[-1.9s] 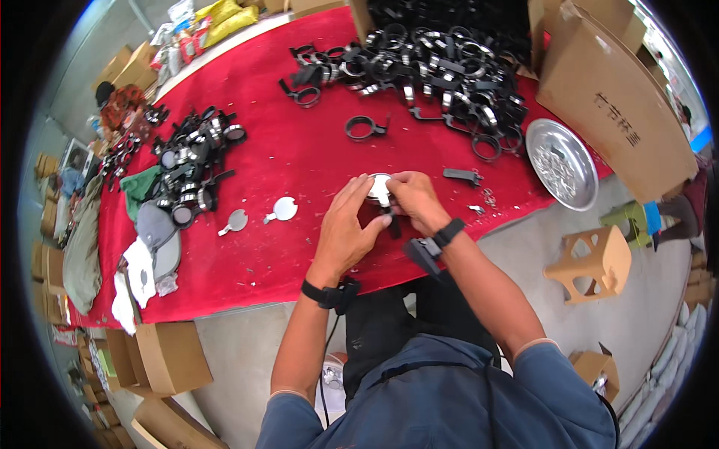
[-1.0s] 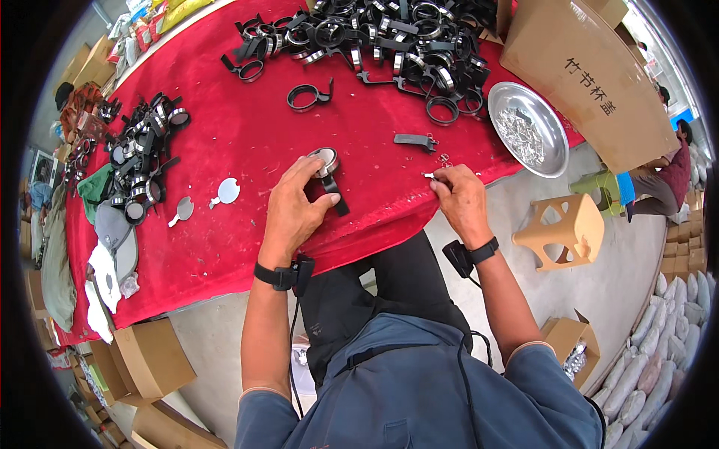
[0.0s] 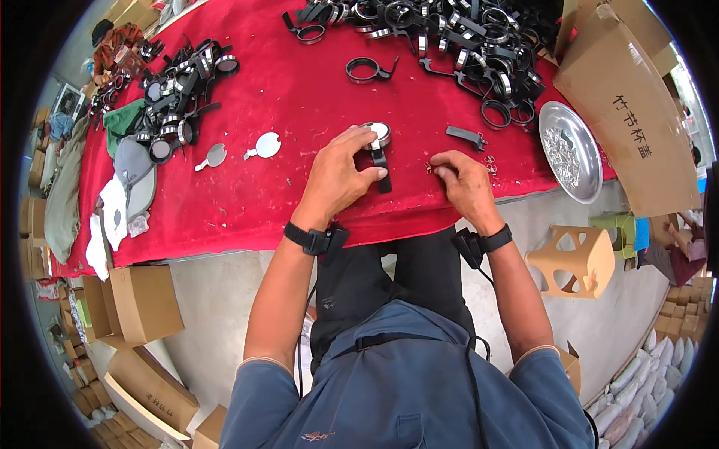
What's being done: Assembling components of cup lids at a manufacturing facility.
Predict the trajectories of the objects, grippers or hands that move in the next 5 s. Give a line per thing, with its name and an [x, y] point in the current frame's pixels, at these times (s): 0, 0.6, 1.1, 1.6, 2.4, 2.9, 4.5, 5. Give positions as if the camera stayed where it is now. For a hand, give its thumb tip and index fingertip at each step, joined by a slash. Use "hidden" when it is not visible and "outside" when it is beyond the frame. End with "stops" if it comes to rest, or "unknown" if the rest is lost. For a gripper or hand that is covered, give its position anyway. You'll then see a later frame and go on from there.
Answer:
left hand: [379, 171]/[372, 133] [382, 168]/[377, 130] [379, 155]/[381, 132] [377, 147]/[381, 131] [371, 143]/[375, 129] stops
right hand: [442, 171]/[434, 159] [432, 164]/[430, 160] [396, 149]/[393, 143] [399, 149]/[395, 138] [390, 167]/[391, 148] [532, 165]/[534, 155] [469, 146]/[462, 146] [401, 138]/[394, 139]

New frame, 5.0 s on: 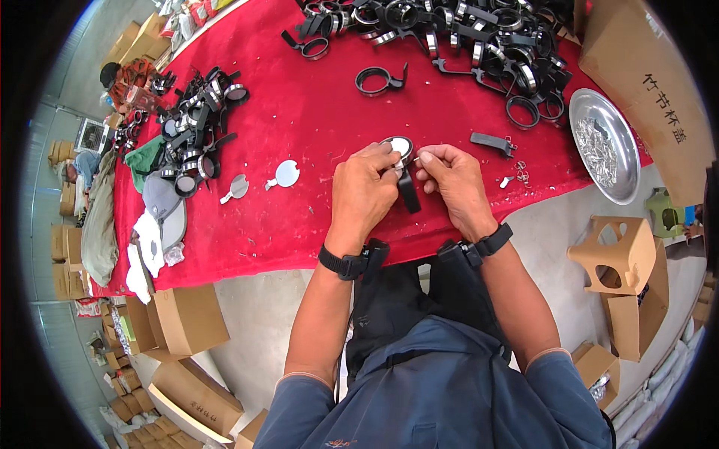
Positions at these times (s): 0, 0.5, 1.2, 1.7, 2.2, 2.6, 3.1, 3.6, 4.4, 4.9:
black plastic lever piece: [491, 143] [491, 143] [491, 143] [491, 143] [481, 139] [463, 138] [433, 148] [433, 147] [439, 159] [435, 157]
left hand: [390, 169]/[393, 151] [390, 168]/[395, 148] [391, 168]/[394, 147] [392, 168]/[394, 149] [397, 167]/[397, 148] [394, 164]/[398, 146] [400, 164]/[401, 148] [400, 165]/[402, 149] [403, 178]/[396, 146] [419, 185]/[403, 148]
right hand: [422, 153]/[416, 154] [410, 156]/[406, 161] [406, 160]/[407, 163] [411, 177]/[408, 162] [489, 146]/[486, 133] [466, 144]/[461, 132] [415, 154]/[425, 163] [413, 154]/[415, 163] [436, 165]/[442, 150] [439, 156]/[435, 156]

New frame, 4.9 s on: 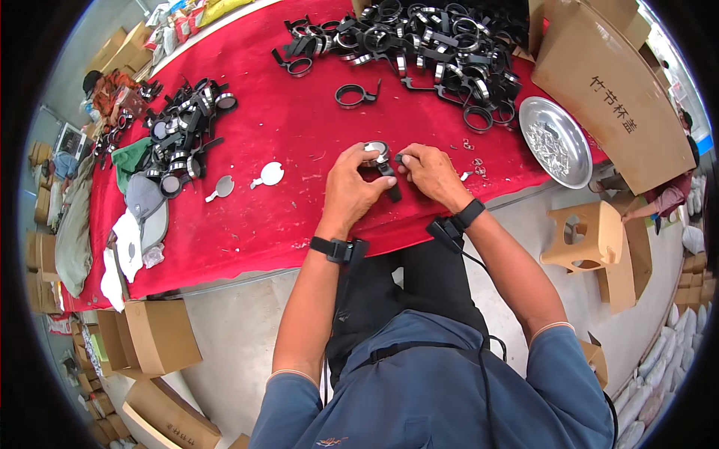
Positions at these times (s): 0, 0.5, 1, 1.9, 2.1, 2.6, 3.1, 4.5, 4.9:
black plastic lever piece: [401, 159] [392, 160] [388, 157] [408, 166] [411, 162] [438, 142] stops
left hand: [389, 181]/[374, 150] [388, 176]/[376, 152] [385, 167]/[379, 151] [381, 184]/[372, 152] [376, 175]/[370, 152] [388, 185]/[377, 153] [388, 187]/[377, 155] [377, 171]/[376, 152] [378, 169]/[375, 152]
right hand: [405, 157]/[401, 159] [387, 166]/[398, 160] [383, 164]/[395, 165] [414, 166]/[410, 164] [406, 164]/[404, 158] [389, 162]/[391, 169] [388, 159]/[388, 168] [395, 171]/[391, 162] [398, 177]/[392, 163]

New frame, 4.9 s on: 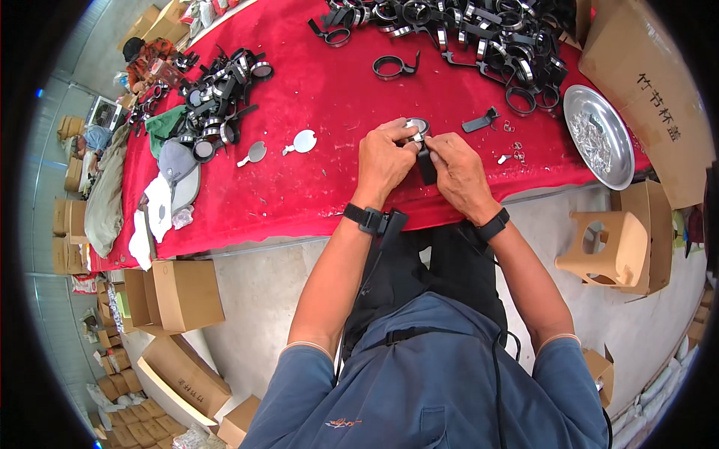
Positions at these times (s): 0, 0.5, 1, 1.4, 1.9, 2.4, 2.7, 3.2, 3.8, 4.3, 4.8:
black plastic lever piece: [479, 122] [469, 126] [468, 108] [440, 126] [437, 129] [437, 134] [446, 127] [470, 126] [485, 128] stops
left hand: [414, 143]/[412, 126] [430, 163]/[416, 125] [440, 162]/[420, 127] [442, 158]/[422, 124] [437, 149]/[427, 124] [433, 152]/[425, 124] [436, 158]/[423, 121] [419, 157]/[415, 127] [416, 147]/[415, 127] [413, 148]/[406, 129] [416, 148]/[408, 130]
right hand: [434, 153]/[428, 138] [483, 125]/[473, 114] [480, 118]/[475, 113] [448, 135]/[445, 120] [432, 139]/[444, 131] [434, 142]/[443, 136] [450, 134]/[452, 131] [473, 119]/[474, 111] [425, 135]/[426, 147] [424, 137]/[424, 145] [432, 138]/[430, 143]

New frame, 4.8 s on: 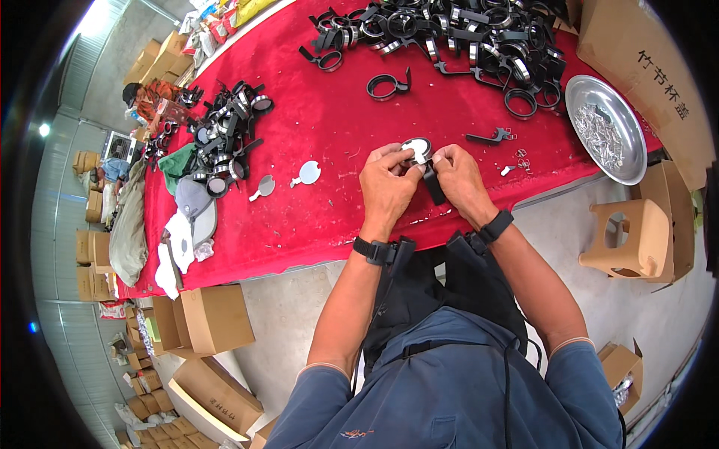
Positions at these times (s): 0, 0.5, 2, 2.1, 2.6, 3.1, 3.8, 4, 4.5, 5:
black cup lid with handle and metal flap: [418, 153] [417, 153] [424, 152] [424, 152] [423, 150] [421, 153] [364, 150] [368, 149] [421, 149] [443, 155]
black plastic lever piece: [488, 138] [488, 138] [442, 155] [441, 156] [434, 152] [462, 163] [468, 152] [473, 148] [451, 165] [450, 161]
left hand: [419, 168]/[411, 151] [417, 167]/[410, 151] [436, 174]/[420, 147] [435, 171]/[421, 146] [441, 176]/[422, 146] [431, 179]/[411, 138] [312, 185]/[355, 140] [312, 182]/[361, 138] [424, 209]/[412, 146] [447, 221]/[439, 159]
right hand: [435, 155]/[435, 160] [434, 162]/[434, 158] [434, 168]/[438, 149] [430, 171]/[438, 149] [444, 161]/[438, 148] [469, 173]/[466, 165] [468, 155]/[471, 150] [472, 151]/[474, 146] [451, 170]/[444, 168] [453, 174]/[435, 169]

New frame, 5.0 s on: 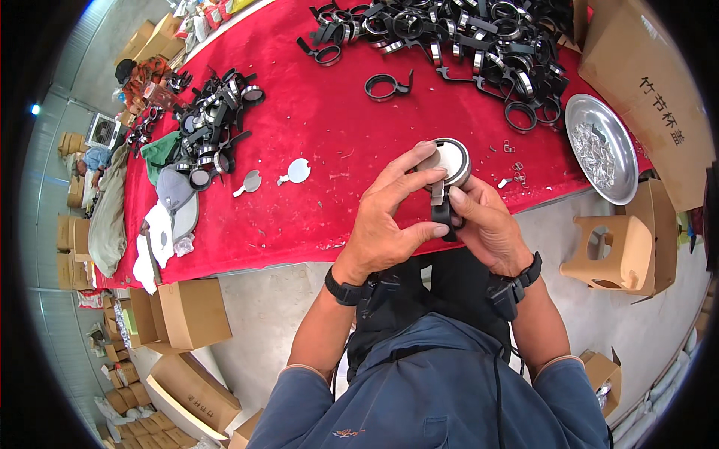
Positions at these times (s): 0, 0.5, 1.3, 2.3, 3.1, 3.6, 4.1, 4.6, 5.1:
black cup lid with handle and metal flap: [445, 165] [418, 159] [421, 155] [414, 160] [412, 157] stops
black plastic lever piece: [448, 170] [445, 166] hidden hidden [483, 151] stops
left hand: [443, 232]/[442, 169] [432, 193]/[419, 155] [433, 179]/[426, 153] [422, 200]/[416, 154] [411, 178]/[407, 150] [413, 179]/[404, 158] [413, 175]/[396, 156] [412, 174]/[401, 156] [413, 173]/[403, 157]
right hand: [455, 186]/[434, 178] [452, 172]/[448, 162] [428, 171]/[444, 166] [466, 139]/[468, 134] [420, 165]/[422, 174] [422, 165]/[422, 174] [430, 165]/[431, 170] [430, 164]/[432, 165] [433, 179]/[428, 168]

